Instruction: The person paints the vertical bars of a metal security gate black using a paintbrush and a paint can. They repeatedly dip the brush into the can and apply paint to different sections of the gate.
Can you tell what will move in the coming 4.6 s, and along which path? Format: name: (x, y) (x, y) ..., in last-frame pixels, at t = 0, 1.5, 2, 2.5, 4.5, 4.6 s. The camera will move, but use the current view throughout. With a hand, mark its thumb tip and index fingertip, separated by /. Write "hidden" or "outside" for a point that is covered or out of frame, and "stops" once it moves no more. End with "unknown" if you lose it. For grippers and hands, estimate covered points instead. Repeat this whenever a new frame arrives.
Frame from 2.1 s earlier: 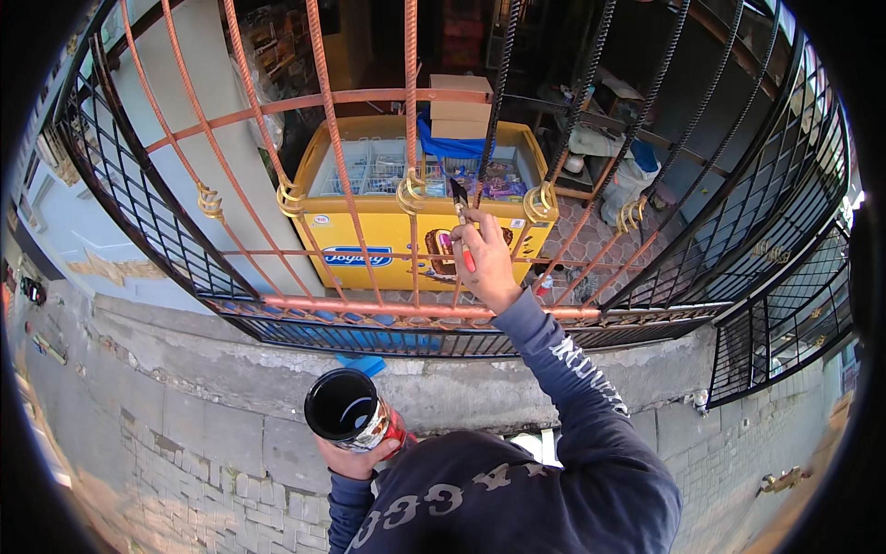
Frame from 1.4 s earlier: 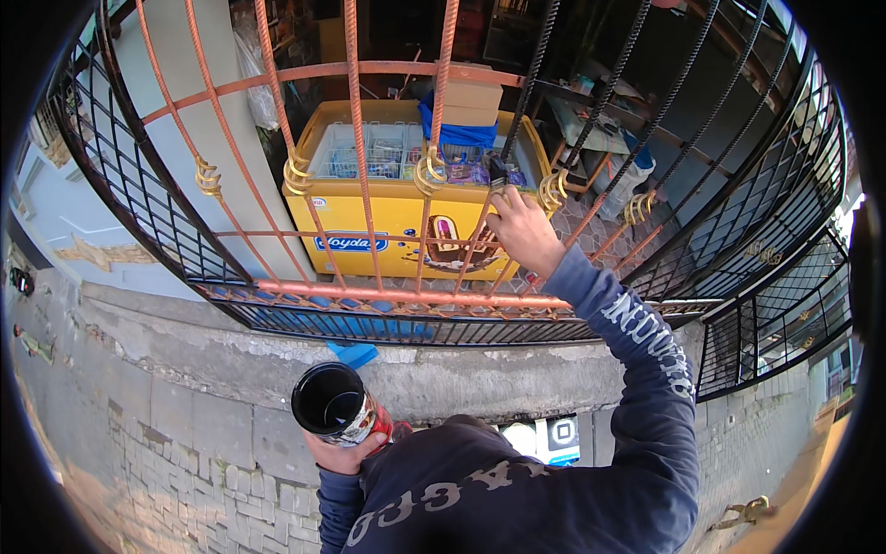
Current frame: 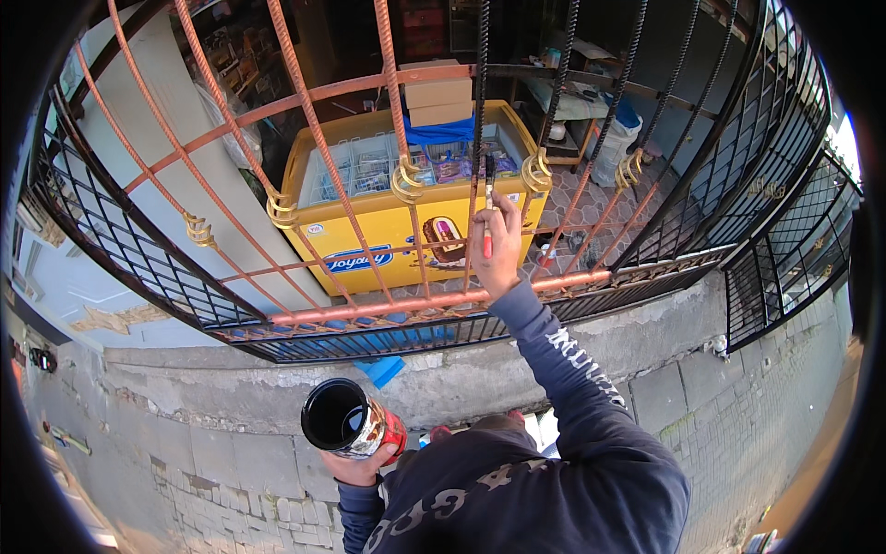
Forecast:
open red-labeled can of black paint: (352, 421) (353, 419) (353, 417) (349, 417) (339, 435) (340, 436)
paintbrush with red-tipped handle: (489, 205) (486, 207) (482, 215) (486, 209) (482, 221) (478, 220)

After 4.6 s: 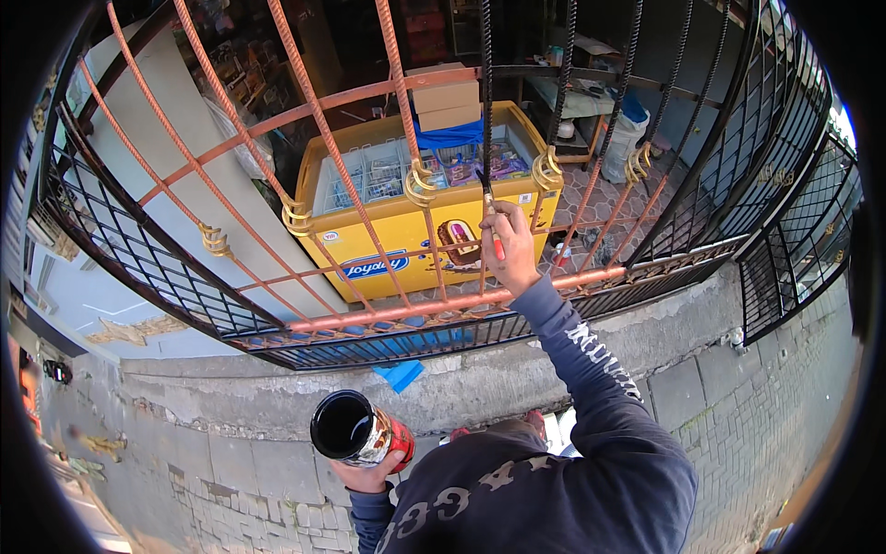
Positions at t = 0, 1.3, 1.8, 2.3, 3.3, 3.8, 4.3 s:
open red-labeled can of black paint: (360, 432) (367, 425) (367, 420) (378, 418) (404, 416) (421, 417) (422, 419)
paintbrush with red-tipped handle: (491, 215) (492, 212) (517, 215) (508, 219) (507, 207) (499, 220) (497, 225)
left hand: (403, 452)/(351, 414) (410, 446)/(356, 410) (412, 442)/(358, 407) (421, 442)/(368, 402) (446, 443)/(390, 397) (465, 443)/(403, 401) (470, 445)/(409, 403)
right hand: (488, 226)/(487, 222) (487, 226)/(490, 219) (504, 227)/(507, 224) (508, 225)/(509, 223) (505, 214)/(506, 212) (498, 230)/(500, 227) (501, 234)/(502, 231)

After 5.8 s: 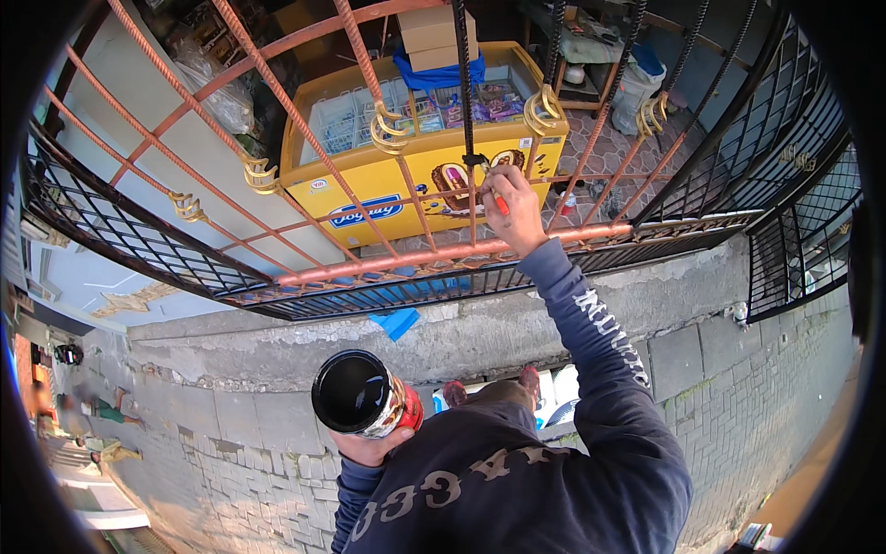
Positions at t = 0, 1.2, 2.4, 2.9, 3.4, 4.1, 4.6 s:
open red-labeled can of black paint: (364, 396) (363, 393) (354, 385) (355, 391) (376, 373) (482, 346) hidden
paintbrush with red-tipped handle: (489, 184) (488, 168) (482, 172) (476, 186) (537, 335) (615, 145) (626, 151)
left hand: (412, 430)/(358, 376) (406, 429)/(348, 378) (398, 423)/(348, 369) (397, 423)/(343, 373) (417, 403)/(365, 358) (530, 384)/(470, 319) unknown
right hand: (489, 191)/(487, 186) (496, 203)/(492, 195) (478, 210)/(481, 201) (477, 224)/(481, 216) (533, 329)/(537, 325) (610, 153)/(615, 140) (621, 152)/(625, 147)

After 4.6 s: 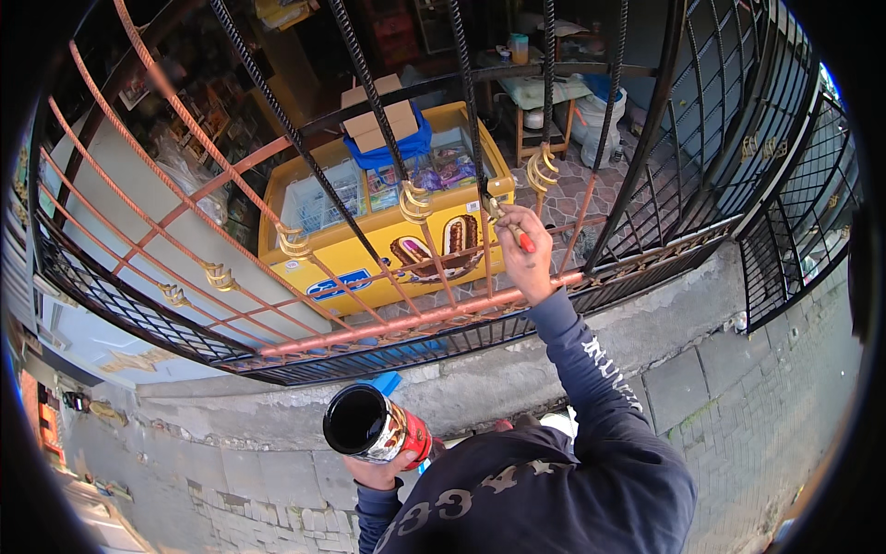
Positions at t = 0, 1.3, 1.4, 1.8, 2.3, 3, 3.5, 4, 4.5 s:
paintbrush with red-tipped handle: (505, 219) (518, 218) (501, 224) (516, 215) (517, 211) (523, 206) (525, 216) (522, 223) (519, 225)
right hand: (501, 222)/(503, 216) (508, 230)/(510, 226) (505, 232)/(505, 227) (526, 216)/(528, 212) (529, 220)/(521, 219) (520, 215)/(517, 210) (525, 222)/(522, 219) (521, 230)/(521, 228) (509, 235)/(508, 232)

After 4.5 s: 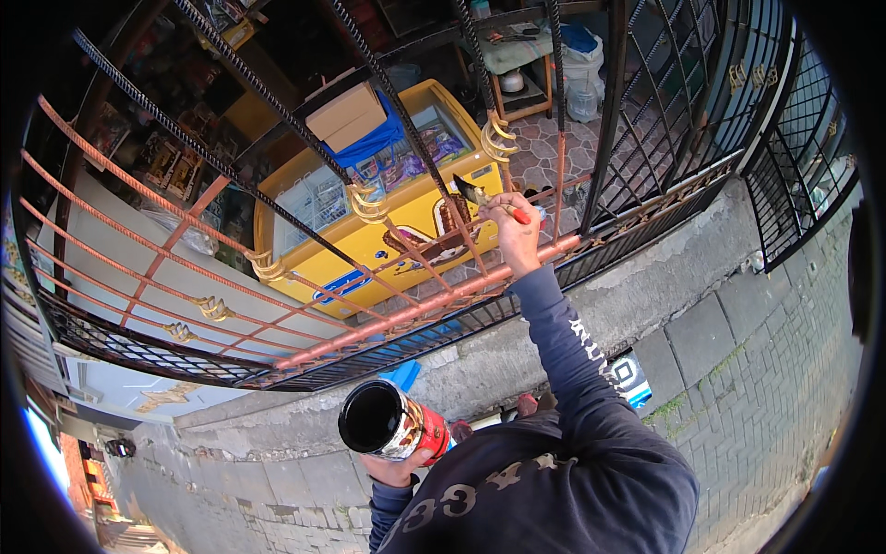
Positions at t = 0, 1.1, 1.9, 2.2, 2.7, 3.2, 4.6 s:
paintbrush with red-tipped handle: (490, 202) (485, 207) (452, 217) (453, 221) (471, 223) (468, 220) (445, 233)
right hand: (480, 214)/(479, 212) (488, 211)/(486, 208) (455, 236)/(449, 220) (456, 242)/(450, 230) (471, 242)/(468, 231) (470, 243)/(468, 229) (445, 249)/(444, 244)

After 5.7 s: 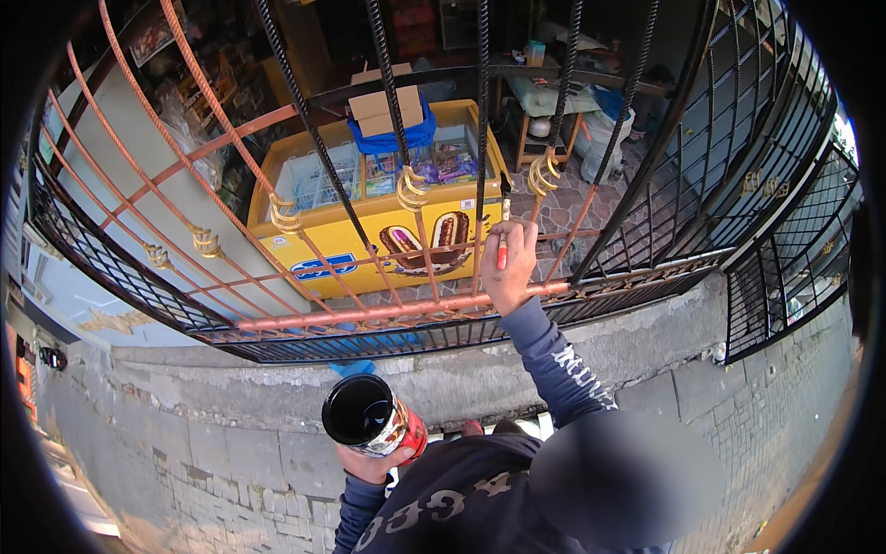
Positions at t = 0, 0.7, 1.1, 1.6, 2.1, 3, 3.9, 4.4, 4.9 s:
paintbrush with red-tipped handle: (504, 220) (467, 228) (479, 208) (481, 216) (487, 205) (490, 202) (486, 230) (485, 229) (487, 239)
left hand: (414, 448)/(368, 400) (412, 454)/(367, 405) (411, 449)/(361, 401) (404, 447)/(360, 399) stops
right hand: (488, 236)/(490, 230) (465, 256)/(457, 238) (480, 244)/(475, 233) (496, 243)/(493, 235) (494, 241)/(490, 230) (492, 245)/(489, 237) (488, 262)/(487, 255) (486, 265)/(485, 259) (489, 270)/(482, 260)

